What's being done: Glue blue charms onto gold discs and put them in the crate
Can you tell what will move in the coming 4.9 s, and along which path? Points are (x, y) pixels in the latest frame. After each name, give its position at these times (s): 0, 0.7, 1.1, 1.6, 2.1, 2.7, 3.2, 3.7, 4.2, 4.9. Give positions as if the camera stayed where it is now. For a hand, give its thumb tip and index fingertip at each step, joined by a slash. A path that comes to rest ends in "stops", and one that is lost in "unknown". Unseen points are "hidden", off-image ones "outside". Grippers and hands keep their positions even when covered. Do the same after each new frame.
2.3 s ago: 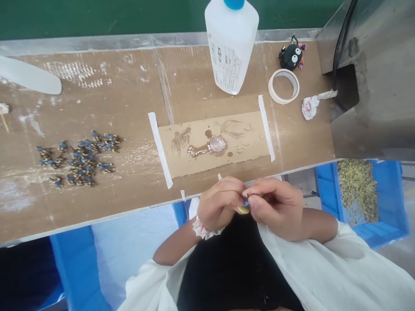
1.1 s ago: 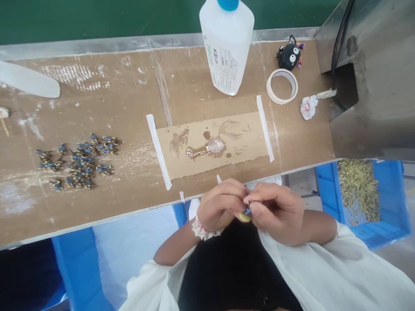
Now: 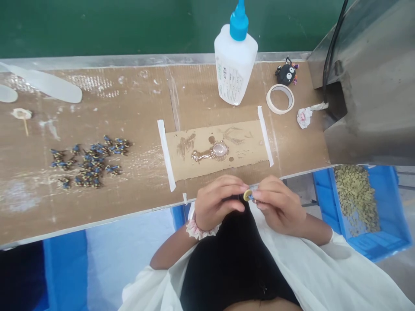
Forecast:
blue charm joined to gold disc: (250, 196) (239, 199) (197, 204) (100, 259) (139, 211) (144, 209) (145, 207) (143, 207) hidden hidden
left hand: (246, 211)/(248, 192) (242, 209)/(239, 193) (197, 214)/(185, 210) (104, 247)/(109, 248) (146, 211)/(144, 210) (148, 212)/(146, 210) (148, 210)/(147, 209) (148, 209)/(147, 208) (141, 198)/(138, 197) (136, 197)/(134, 197)
right hand: (259, 204)/(251, 200) (254, 206)/(239, 206) (221, 201)/(205, 195) (187, 211)/(184, 207) (168, 206)/(176, 198) (170, 197)/(175, 194) (168, 198)/(172, 195) (170, 198)/(174, 196) stops

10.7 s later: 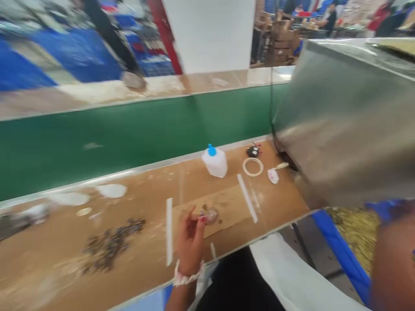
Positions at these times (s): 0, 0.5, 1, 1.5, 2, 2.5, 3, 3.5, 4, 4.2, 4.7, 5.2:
gold disc: hidden (253, 222) (237, 234) (228, 238) (232, 232) (231, 234) (205, 237) (205, 233) (210, 234) stops
blue and gold charm: (195, 217) (240, 225) (239, 224) (238, 223) (237, 222) (237, 213) (219, 212) (211, 214) stops
left hand: (204, 218)/(199, 209) (244, 229)/(247, 225) (239, 239)/(241, 231) (230, 243)/(233, 236) (234, 237)/(234, 229) (233, 240)/(231, 233) (208, 239)/(205, 240) (208, 235)/(206, 235) (211, 235)/(212, 235) stops

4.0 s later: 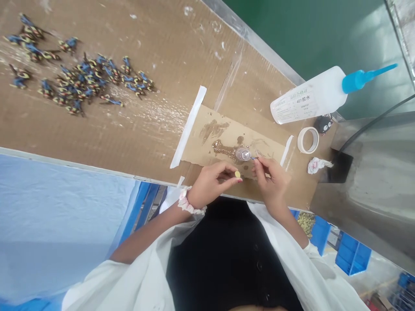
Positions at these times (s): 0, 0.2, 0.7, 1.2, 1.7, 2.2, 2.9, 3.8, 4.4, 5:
gold disc: (237, 175) (238, 174) (237, 174) (237, 174) (243, 185) (259, 200) (259, 203) (263, 194) (269, 194) (277, 193)
blue and gold charm: (252, 158) (252, 158) (252, 158) (252, 156) (268, 179) (272, 202) (269, 203) (269, 201) (269, 202) (276, 200)
left hand: (242, 179)/(236, 176) (242, 179)/(236, 176) (243, 180)/(236, 176) (242, 179)/(236, 175) (249, 194)/(240, 185) (265, 212)/(256, 198) (266, 213)/(257, 200) (260, 199)/(267, 193) (259, 198)/(272, 196) (264, 198)/(283, 197)
right hand: (258, 162)/(254, 162) (258, 162)/(254, 162) (258, 162)/(254, 162) (256, 160)/(254, 160) (272, 182)/(276, 179) (276, 206)/(284, 204) (273, 207)/(279, 206) (269, 206)/(271, 210) (270, 206)/(268, 223) (277, 205)/(274, 220)

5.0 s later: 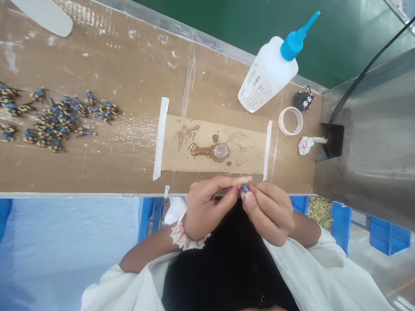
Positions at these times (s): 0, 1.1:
gold disc: (246, 181) (256, 177)
blue and gold charm: (245, 188) (260, 177)
left hand: (236, 189)/(249, 183) (254, 184)/(258, 176)
right hand: (246, 192)/(246, 208) (266, 179)/(267, 183)

